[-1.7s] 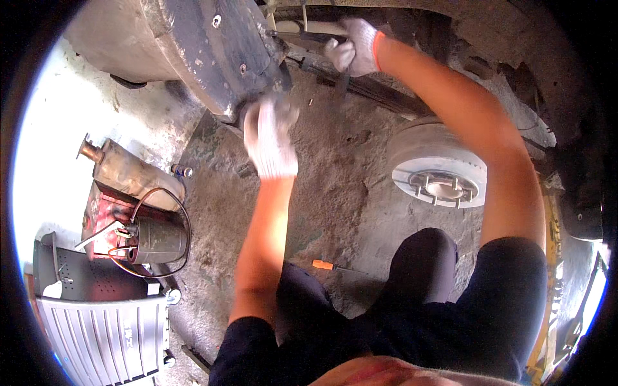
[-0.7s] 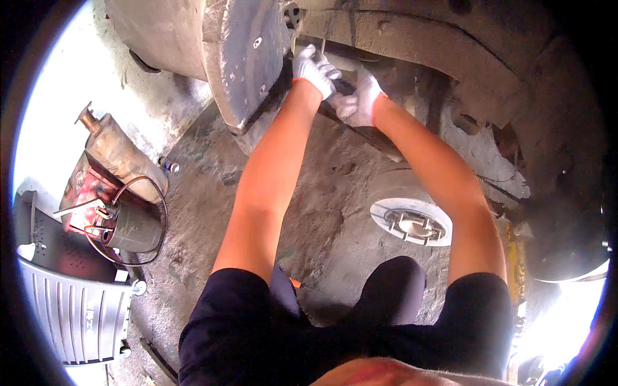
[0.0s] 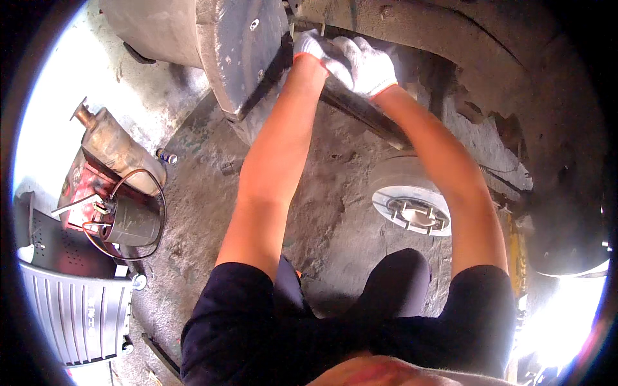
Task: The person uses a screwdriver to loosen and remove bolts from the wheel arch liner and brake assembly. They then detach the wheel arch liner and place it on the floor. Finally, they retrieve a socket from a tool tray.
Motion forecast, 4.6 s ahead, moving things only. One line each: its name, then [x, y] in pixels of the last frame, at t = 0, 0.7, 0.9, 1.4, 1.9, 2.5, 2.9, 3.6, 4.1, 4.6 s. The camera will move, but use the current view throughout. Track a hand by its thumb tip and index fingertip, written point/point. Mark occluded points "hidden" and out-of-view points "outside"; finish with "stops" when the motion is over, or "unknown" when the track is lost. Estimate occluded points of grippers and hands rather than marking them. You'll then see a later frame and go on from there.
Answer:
socket wrench with dark handle: [330, 50] [331, 71] [326, 56] [321, 120] [337, 222] [386, 252] [370, 258] [354, 260] [355, 268] [360, 263]
left hand: [306, 30]/[316, 33] [310, 29]/[312, 40] [321, 34]/[329, 42] [334, 95]/[335, 109] [338, 193]/[333, 203] [381, 257]/[372, 260] [381, 267]/[363, 265] [365, 267]/[347, 269] [360, 275]/[350, 272] [355, 271]/[347, 268]
right hand: [341, 39]/[347, 42] [341, 44]/[334, 54] [327, 91]/[333, 65] [318, 77]/[322, 74] [347, 198]/[347, 187] [404, 265]/[400, 259] [460, 269]/[459, 267] [527, 254]/[531, 256] [522, 268]/[528, 270] [431, 239]/[427, 227]

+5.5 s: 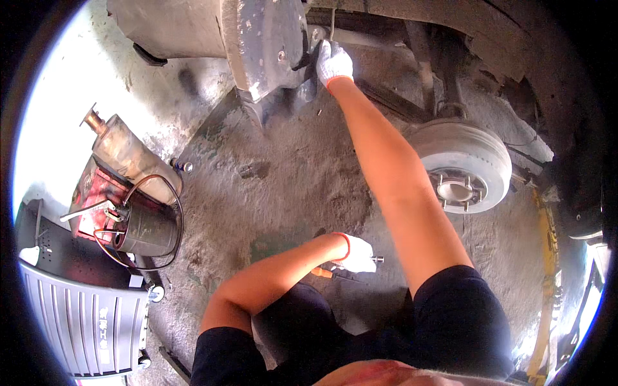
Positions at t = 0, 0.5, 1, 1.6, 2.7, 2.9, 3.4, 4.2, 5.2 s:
curved beige wheel arch flare: [249, 46] [249, 46] hidden hidden outside outside [460, 5] [516, 9] [440, 24]
socket wrench with dark handle: [367, 260] [366, 242] [336, 216] [268, 251] hidden hidden hidden hidden hidden
left hand: [372, 268]/[352, 270] [356, 249]/[350, 251] [359, 215]/[352, 216] [286, 249]/[280, 250] [200, 14]/[198, 16] [216, 14]/[220, 14] [227, 19]/[227, 29] unknown
right hand: [321, 43]/[324, 46] [316, 47]/[318, 48] [334, 49]/[335, 49] [318, 275]/[317, 270] [320, 95]/[320, 82] [327, 60]/[319, 44] [318, 83]/[328, 78] [306, 87]/[321, 76] [332, 120]/[336, 110]

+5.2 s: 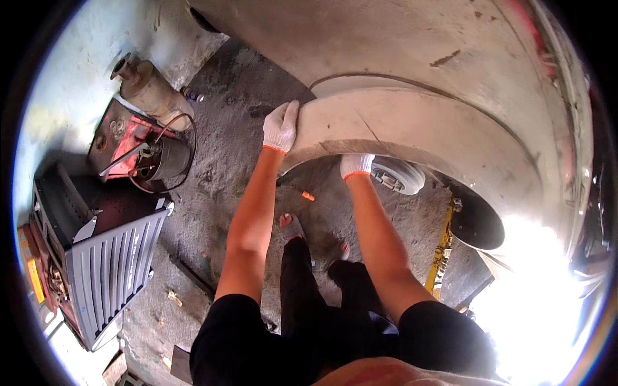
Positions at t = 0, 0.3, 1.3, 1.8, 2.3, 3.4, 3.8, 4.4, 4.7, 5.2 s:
curved beige wheel arch flare: [420, 125] [430, 106] [420, 136] [442, 150] [472, 171] [469, 167] [495, 188] [502, 196] [493, 193] [486, 207]
left hand: [293, 102]/[294, 107] [318, 90]/[309, 78] [357, 113]/[361, 104] [358, 107]/[361, 108] [401, 89]/[377, 98] [389, 82]/[360, 84] [497, 138]/[480, 112] [523, 184]/[505, 160] [522, 196]/[504, 171] [518, 207]/[498, 187]
right hand: [343, 142]/[346, 131] [346, 126]/[348, 119] [492, 171]/[499, 157] [479, 229]/[482, 225] [421, 156]/[403, 133] [443, 188]/[421, 164] [486, 188]/[491, 160] [489, 205]/[499, 182] [477, 199]/[491, 183] [466, 190]/[478, 185]

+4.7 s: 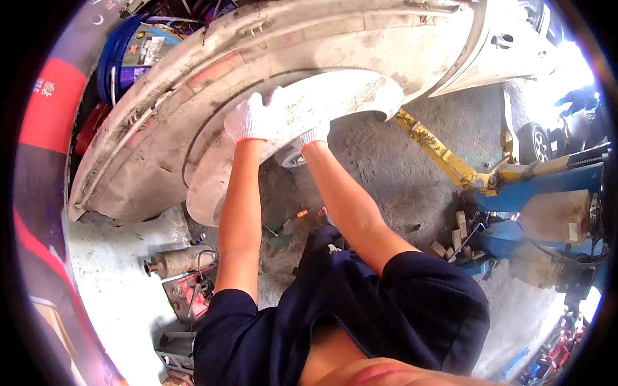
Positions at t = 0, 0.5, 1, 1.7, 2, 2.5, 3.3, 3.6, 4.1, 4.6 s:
curved beige wheel arch flare: [295, 106] [301, 119] [292, 141] [301, 151] [347, 162] [367, 186] [383, 184] [383, 206] [372, 234] [353, 250]
left hand: [277, 93]/[256, 108] [273, 110]/[253, 129] [287, 112]/[272, 134] [374, 96]/[352, 106] [375, 135]/[355, 142] [376, 177]/[358, 185] [383, 205]/[368, 212] [377, 224]/[361, 225] [383, 234]/[367, 232] [363, 255]/[343, 259]
right hand: [317, 109]/[303, 93] [287, 129]/[298, 109] [339, 111]/[337, 97] [364, 115]/[349, 107] [369, 146]/[354, 138] [373, 172]/[356, 170] [388, 139]/[395, 140] [400, 172]/[405, 176] [415, 208]/[420, 191] [384, 214]/[385, 193]

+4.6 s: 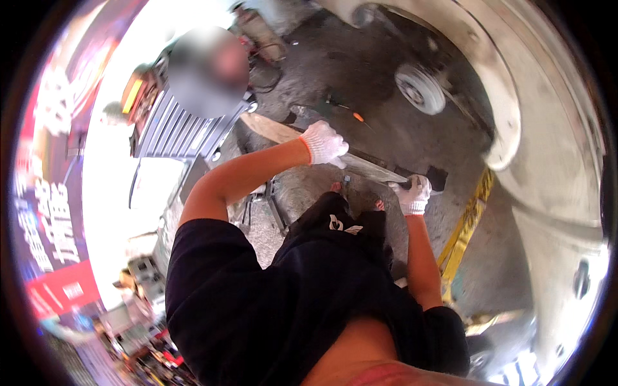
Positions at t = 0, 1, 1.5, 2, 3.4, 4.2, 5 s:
curved beige wheel arch flare: [343, 159] [266, 103] [259, 82] [265, 72] [225, 84] [282, 104] [228, 106]
left hand: [341, 168]/[331, 149] [260, 88]/[253, 89] [262, 54]/[257, 62] [259, 53]/[252, 66] [250, 102]/[243, 106] [273, 98]/[270, 109] [235, 122]/[216, 120]
right hand: [389, 183]/[410, 179] [288, 70]/[300, 57] [341, 85]/[350, 89] [258, 119]/[260, 122] [273, 80]/[267, 87] [380, 140]/[375, 142] [350, 140]/[350, 145]

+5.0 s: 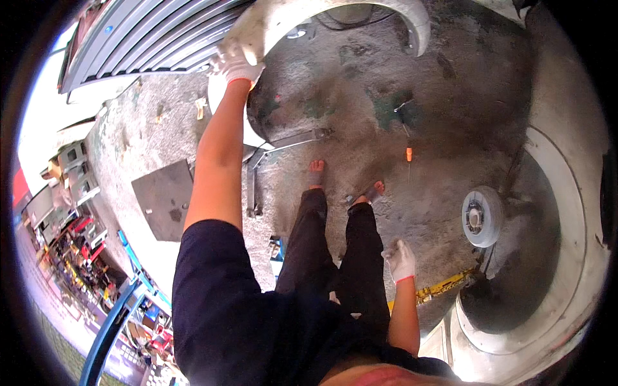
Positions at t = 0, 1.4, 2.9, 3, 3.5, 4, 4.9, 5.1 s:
curved beige wheel arch flare: [266, 19] outside hidden hidden hidden hidden hidden hidden
orange-handled screwdriver: [409, 158] [409, 165] hidden hidden [186, 287] [207, 314] [288, 369] [293, 369]
socket wrench with dark handle: [399, 111] [394, 113] [350, 299] [342, 302] [280, 306] [278, 332] [311, 355] [318, 359]
left hand: [262, 61]/[230, 38] [392, 112]/[391, 110] [346, 298]/[351, 294] [333, 300]/[341, 295] [272, 307]/[277, 302] [271, 332]/[274, 328] [288, 348]/[288, 344] [322, 359]/[324, 355]
right hand: [402, 242]/[395, 241] [401, 162]/[405, 160] [204, 242]/[206, 238] [203, 234]/[206, 228] [191, 286]/[190, 285] [206, 312]/[206, 312] [284, 364]/[288, 364] [294, 367]/[297, 366]

